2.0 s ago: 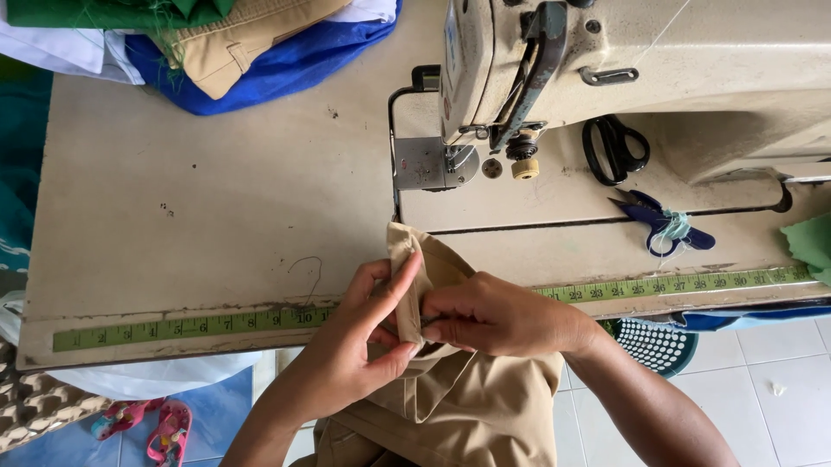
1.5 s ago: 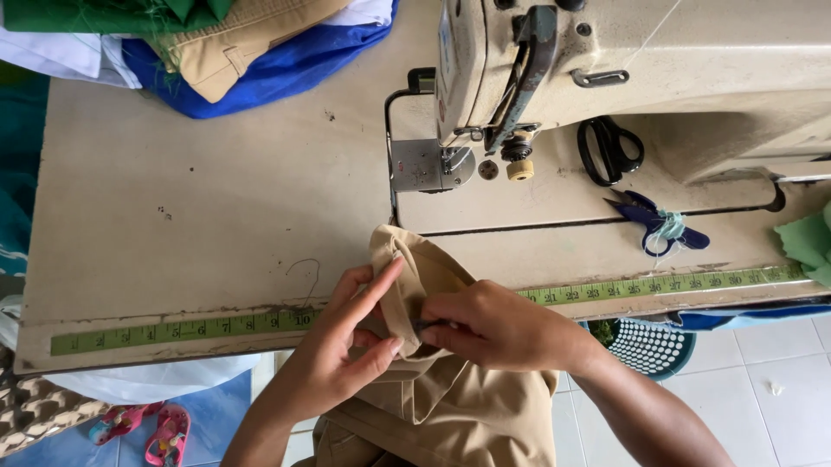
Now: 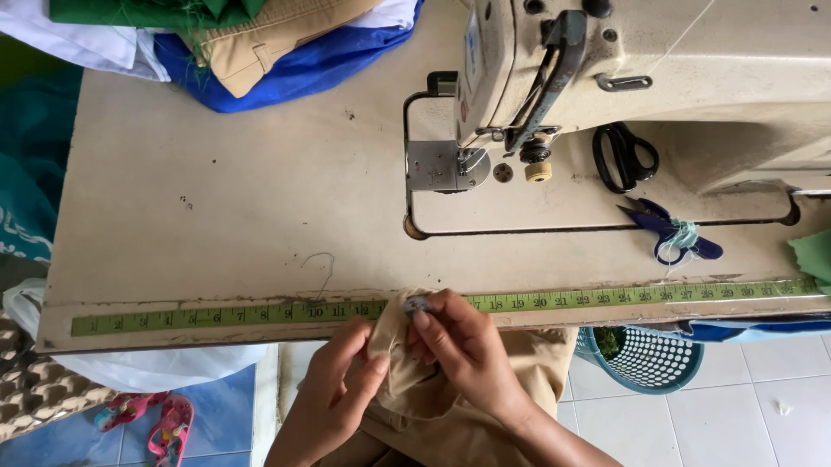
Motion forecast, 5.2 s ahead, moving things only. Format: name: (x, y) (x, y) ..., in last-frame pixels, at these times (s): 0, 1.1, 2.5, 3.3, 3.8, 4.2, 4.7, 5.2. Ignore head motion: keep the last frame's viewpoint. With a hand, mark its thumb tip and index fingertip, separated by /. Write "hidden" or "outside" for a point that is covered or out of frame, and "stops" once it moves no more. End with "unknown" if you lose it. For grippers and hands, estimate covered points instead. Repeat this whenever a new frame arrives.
khaki trousers: (435, 396) (459, 389) (477, 430) (477, 425) (482, 428) (480, 424) (473, 398) (437, 424)
razor blade: (415, 305) (468, 259) (456, 375) (463, 359) (464, 371) (467, 354) (561, 219) (561, 230)
left hand: (388, 353)/(387, 366) (409, 344)/(435, 342) (451, 404)/(469, 333) (447, 402)/(466, 327) (452, 408)/(472, 324) (450, 414)/(464, 323) (427, 386)/(381, 294) (360, 331)/(363, 292)
right hand: (418, 320)/(415, 326) (473, 268)/(467, 261) (453, 375)/(474, 399) (469, 352)/(483, 379) (459, 365)/(471, 391) (469, 347)/(487, 375) (565, 225)/(567, 211) (399, 359)/(406, 352)

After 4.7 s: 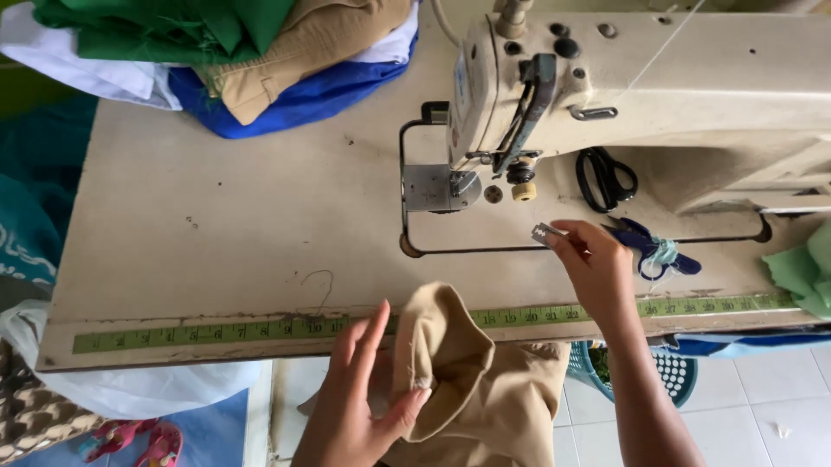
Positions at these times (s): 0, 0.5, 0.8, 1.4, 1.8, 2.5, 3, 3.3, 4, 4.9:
khaki trousers: (467, 402) (433, 426) (429, 426) (427, 412) (434, 411) (448, 405) (448, 406) (448, 410) (433, 409) (453, 402)
left hand: (424, 391)/(380, 304) (361, 336)/(363, 301) (433, 372)/(392, 334) (388, 328)/(391, 319) (394, 321)/(404, 335) (387, 316)/(389, 332) (399, 315)/(398, 330) (411, 323)/(413, 332) (424, 338)/(454, 280) (427, 326)/(420, 325)
right hand: (551, 240)/(552, 227) (397, 364)/(403, 358) (420, 337)/(429, 334) (435, 327)/(438, 321) (439, 327)/(431, 312) (410, 308)/(402, 291) (430, 291)/(426, 300) (435, 287)/(428, 290) (443, 338)/(420, 327) (451, 330)/(461, 323)

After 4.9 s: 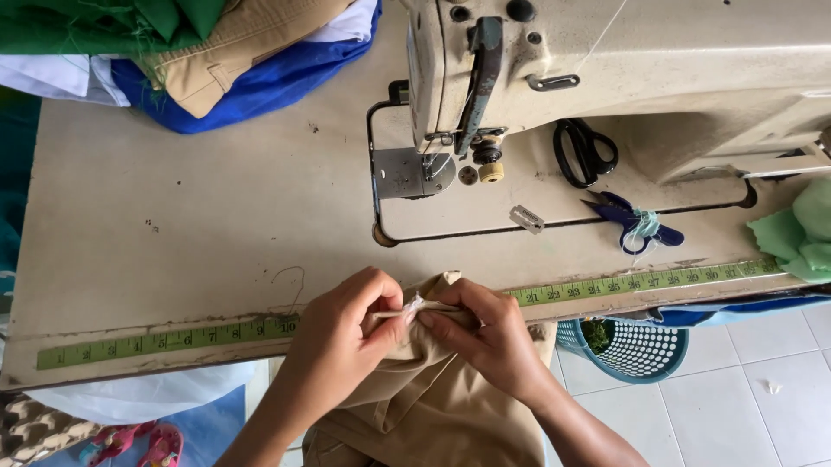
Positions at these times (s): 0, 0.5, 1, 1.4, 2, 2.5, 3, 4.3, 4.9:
khaki trousers: (428, 396) (438, 397) (433, 380) (432, 397) (414, 398) (396, 386) (399, 379) (395, 385) (392, 388)
razor blade: (526, 219) (526, 219) (516, 230) (502, 252) (437, 292) (418, 294) (405, 298) (402, 308) (398, 317)
left hand: (399, 319)/(390, 318) (401, 320)/(406, 310) (399, 305)/(396, 312) (398, 418)/(388, 433) (398, 291)/(393, 298) (385, 295)/(383, 300) (388, 305)/(380, 300) (388, 309)/(389, 313) (383, 314)/(380, 327)
right hand: (424, 322)/(435, 313) (427, 325)/(429, 322) (534, 231)/(535, 234) (506, 261)/(509, 260) (439, 300)/(433, 307) (416, 301)/(419, 316) (406, 305)/(414, 317) (404, 314)/(407, 320) (399, 323)/(399, 323)

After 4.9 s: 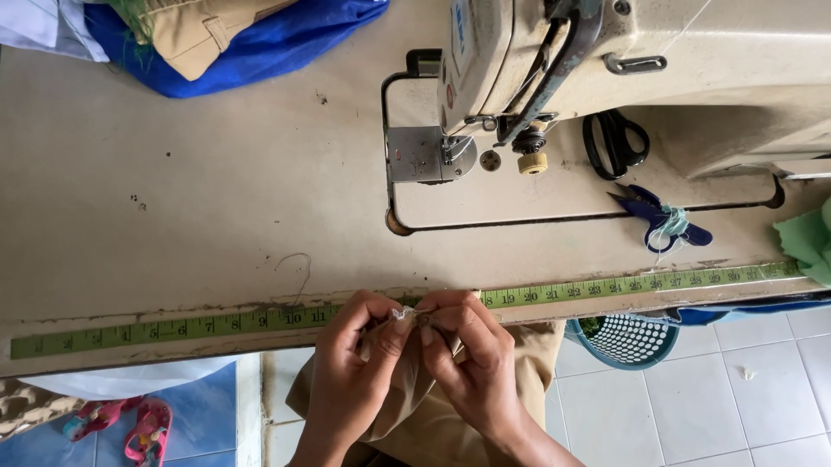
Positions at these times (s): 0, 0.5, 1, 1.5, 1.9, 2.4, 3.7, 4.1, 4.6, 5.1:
khaki trousers: (418, 402) (419, 402) (417, 404) (417, 408) (415, 410) (419, 413) (434, 412) (434, 410) (423, 407) (423, 403)
razor blade: (426, 324) (427, 325) (418, 322) (423, 328) (417, 332) (422, 330) (447, 326) (441, 327) (440, 328) (449, 320)
left hand: (408, 319)/(403, 332) (401, 321)/(400, 334) (408, 327)/(403, 336) (397, 322)/(393, 342) (395, 327)/(394, 342) (407, 329)/(406, 342) (425, 332)/(423, 341) (421, 327)/(418, 339) (401, 325)/(403, 334) (382, 329)/(389, 324)
right hand: (427, 330)/(425, 329) (429, 338)/(434, 343) (421, 332)/(421, 325) (428, 336)/(429, 339) (417, 343)/(423, 342) (421, 340)/(423, 343) (447, 336)/(458, 341) (442, 336)/(451, 339) (437, 337)/(449, 340) (445, 327)/(447, 333)

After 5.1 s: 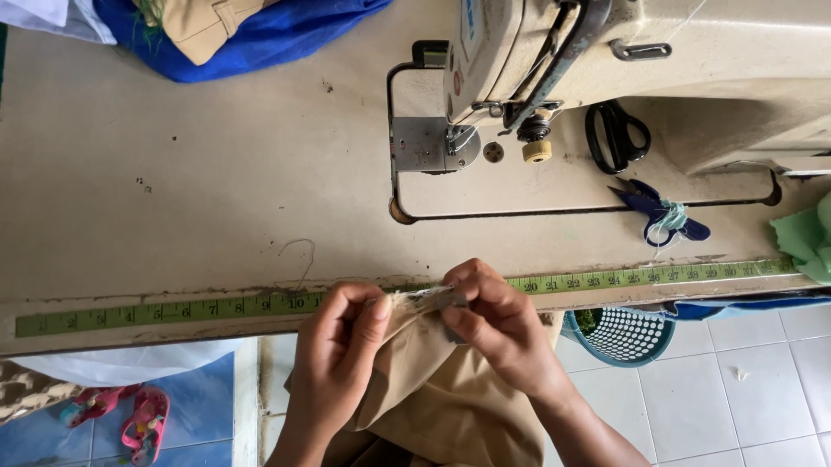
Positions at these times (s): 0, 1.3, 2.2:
khaki trousers: (426, 387) (439, 403) (426, 387)
razor blade: (453, 306) (442, 331) (444, 374)
left hand: (387, 314)/(393, 311) (428, 346)/(420, 354) (374, 324)/(369, 332)
right hand: (449, 313)/(451, 319) (437, 340)/(440, 333) (430, 420)/(451, 375)

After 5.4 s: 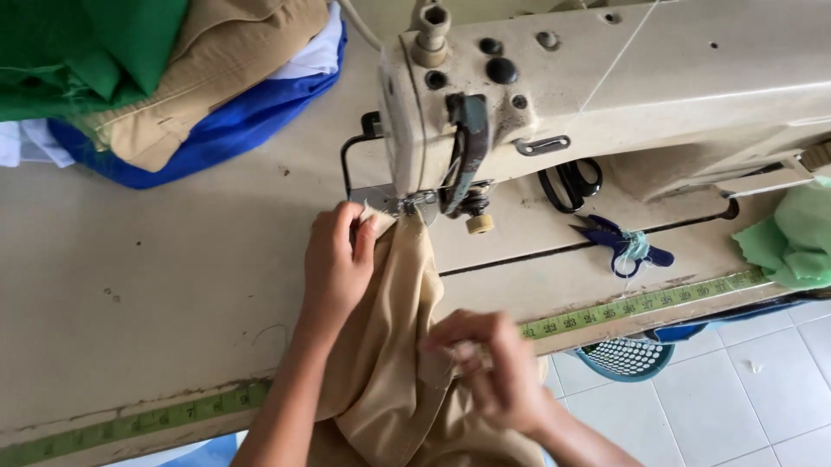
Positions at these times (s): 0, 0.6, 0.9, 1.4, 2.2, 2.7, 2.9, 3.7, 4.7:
khaki trousers: (396, 357) (422, 396) (438, 413) (438, 400) (428, 395) (431, 408) (430, 416) (420, 407) (418, 405)
razor blade: (435, 348) (489, 328) (504, 327) (540, 299) (461, 451) (468, 461) (485, 440) (480, 450) (461, 352)
left hand: (370, 224)/(359, 224) (408, 369)/(430, 347) (423, 359)/(432, 336) (333, 354)/(338, 374) (398, 465)/(394, 424) outside outside/(363, 466) (365, 464)/(367, 439) (408, 264)/(390, 261)
right hand: (464, 344)/(438, 348) (481, 341)/(471, 351) (501, 334)/(490, 352) (535, 307)/(524, 322) (465, 463)/(459, 447) outside (489, 449)/(482, 442) (480, 446)/(469, 437) (460, 358)/(447, 351)

